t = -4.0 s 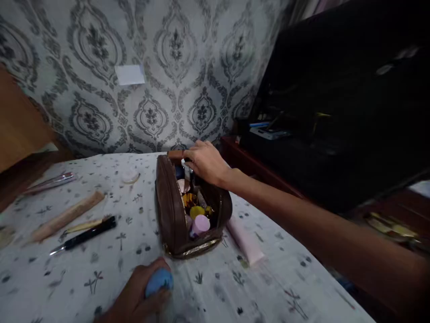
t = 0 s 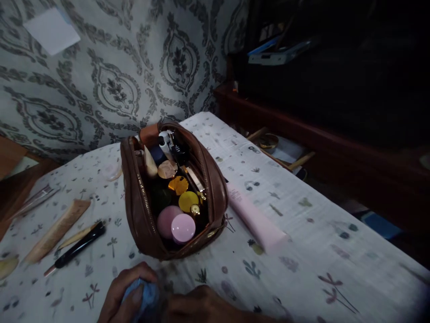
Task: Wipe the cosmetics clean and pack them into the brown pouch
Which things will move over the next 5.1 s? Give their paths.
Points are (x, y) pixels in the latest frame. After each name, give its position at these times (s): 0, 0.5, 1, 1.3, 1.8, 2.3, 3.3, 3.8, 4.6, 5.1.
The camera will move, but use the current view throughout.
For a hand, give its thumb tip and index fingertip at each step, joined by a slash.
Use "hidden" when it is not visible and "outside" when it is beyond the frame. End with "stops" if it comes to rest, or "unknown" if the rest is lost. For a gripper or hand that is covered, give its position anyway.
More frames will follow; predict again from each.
blue cleaning cloth: hidden (147, 296) (115, 255) hidden hidden hidden hidden (34, 258) (25, 267) (16, 284)
shiny rose-silver tube: (35, 201) (35, 201) (35, 201) (35, 201) (35, 201) (35, 201) (56, 214) (57, 226) (53, 228) (51, 238)
black tube with silver tip: (78, 247) (78, 247) (78, 247) (72, 250) (8, 308) hidden hidden hidden hidden hidden
slim pale yellow tube: (77, 237) (77, 237) (77, 237) (64, 248) (21, 285) outside stops
long peach cosmetic tube: (58, 230) (58, 230) (58, 230) (58, 230) (58, 230) (64, 228) (67, 232) stops
right hand: outside (159, 320)/outside (158, 299)/(155, 308) (142, 320)/outside (102, 288)/(91, 292) (98, 288)/(91, 294) (98, 285)/(94, 292) (90, 299)/(74, 308) (82, 296)/(69, 291) (78, 306)/(61, 309)

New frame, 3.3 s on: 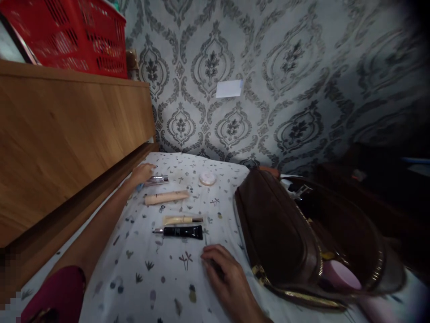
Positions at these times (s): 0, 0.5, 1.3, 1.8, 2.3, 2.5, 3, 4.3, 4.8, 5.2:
blue cleaning cloth: hidden (141, 199) (138, 201) (130, 208) (137, 203) (159, 224) hidden (196, 245) (195, 249) (194, 252)
shiny rose-silver tube: (156, 179) (156, 187) (156, 187) (152, 193) (150, 190) (172, 218) (195, 249) (197, 254) (189, 245) (183, 244)
left hand: (150, 168)/(154, 166) (159, 188)/(157, 185) (154, 191)/(153, 186) (146, 198)/(147, 194) (145, 202)/(145, 193) (161, 229)/(164, 216) (196, 249)/(199, 235) (194, 245)/(192, 237) (181, 228)/(175, 230) (171, 217)/(169, 221)
right hand: (208, 258)/(200, 260) (199, 264)/(188, 260) (181, 254)/(173, 242) (180, 260)/(170, 252) (172, 252)/(166, 235) (179, 243)/(186, 216) (189, 261)/(190, 243) (197, 268)/(200, 245) (196, 268)/(202, 252) (197, 268)/(196, 248)

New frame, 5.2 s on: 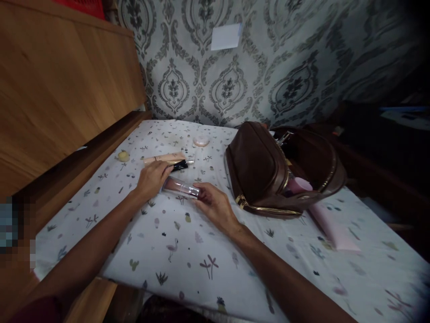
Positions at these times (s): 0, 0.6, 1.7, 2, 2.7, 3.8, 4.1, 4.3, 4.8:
blue cleaning cloth: (190, 188) (189, 191) (211, 184) (215, 187) (206, 191) (221, 206) (221, 205) (222, 200) (248, 199)
shiny rose-silver tube: (181, 188) (198, 189) (243, 217) (244, 214) (251, 209) (260, 207) (267, 212) (275, 211) (306, 231)
left hand: (170, 166)/(168, 172) (197, 200)/(196, 181) (228, 161)/(207, 164) (225, 166)/(213, 170) (220, 173)/(205, 174) (237, 188)/(227, 194) (237, 185)/(224, 189) (239, 180)/(225, 183) (266, 174)/(247, 176)
right hand: (194, 199)/(193, 187) (198, 189)/(200, 186) (279, 260)/(233, 217) (272, 233)/(235, 215) (268, 229)/(241, 207) (264, 213)/(250, 208) (273, 223)/(258, 204) (284, 226)/(270, 202) (324, 256)/(315, 225)

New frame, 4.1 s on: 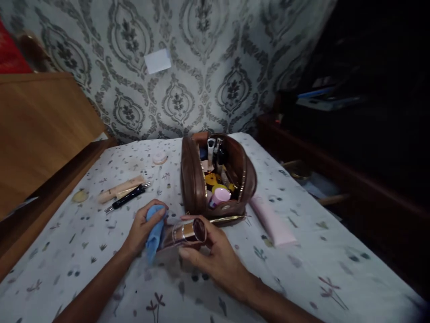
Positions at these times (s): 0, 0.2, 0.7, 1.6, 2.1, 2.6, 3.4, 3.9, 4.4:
blue cleaning cloth: (155, 232) (153, 228) (166, 224) (190, 222) (188, 216) (175, 224) (142, 204) (88, 203) (82, 204)
shiny rose-silver tube: (181, 234) (183, 231) (201, 245) (200, 257) (195, 261) (190, 265) (162, 232) (153, 220) (152, 219)
left hand: (166, 208)/(165, 211) (165, 204)/(162, 206) (177, 196)/(172, 197) (205, 189)/(198, 193) (196, 185)/(192, 192) (185, 196)/(183, 199) (145, 188)/(146, 190) (83, 184)/(83, 184) (88, 193)/(86, 187)
right hand: (180, 248)/(178, 226) (187, 249)/(186, 222) (220, 271)/(214, 239) (228, 290)/(221, 268) unknown

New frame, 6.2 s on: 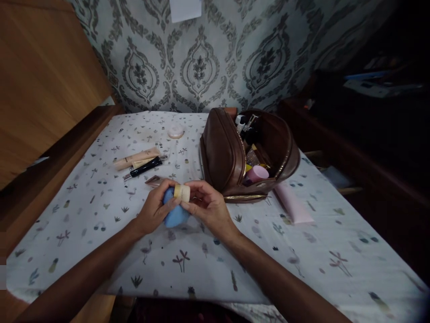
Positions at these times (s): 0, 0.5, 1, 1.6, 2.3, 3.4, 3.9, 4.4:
blue cleaning cloth: (174, 210) (170, 206) (195, 208) (227, 165) (221, 167) stops
small jar with yellow lid: (182, 193) (184, 196) (233, 209) outside (263, 131) (247, 137) (245, 138) hidden
left hand: (179, 196)/(180, 191) (179, 202)/(185, 185) (196, 214)/(217, 191) (228, 174)/(255, 169) (225, 177)/(246, 175) (224, 178)/(245, 175) (223, 178)/(246, 174) (228, 176)/(247, 173)
right hand: (181, 203)/(185, 188) (185, 202)/(184, 193) (243, 229)/(229, 201) (373, 143)/(359, 139) (251, 141)/(245, 142) (244, 146)/(230, 144) (243, 148)/(230, 150) unknown

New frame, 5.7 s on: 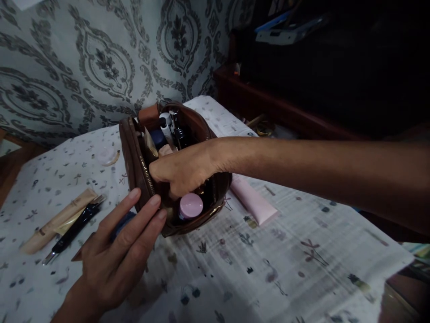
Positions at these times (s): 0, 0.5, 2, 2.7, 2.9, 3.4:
blue cleaning cloth: (123, 225) hidden outside (36, 316) (32, 316) (49, 296)
shiny rose-silver tube: (82, 251) (82, 251) outside (102, 315) (101, 318) (106, 318)
left hand: (144, 228)/(164, 215) (141, 230)/(163, 216) outside/(122, 297) (22, 267)/(54, 258) (19, 262)/(42, 257) (38, 235)/(51, 242)
right hand: (155, 179)/(162, 179) (170, 189)/(170, 195) outside outside/(133, 292) outside/(136, 295) outside/(155, 312)

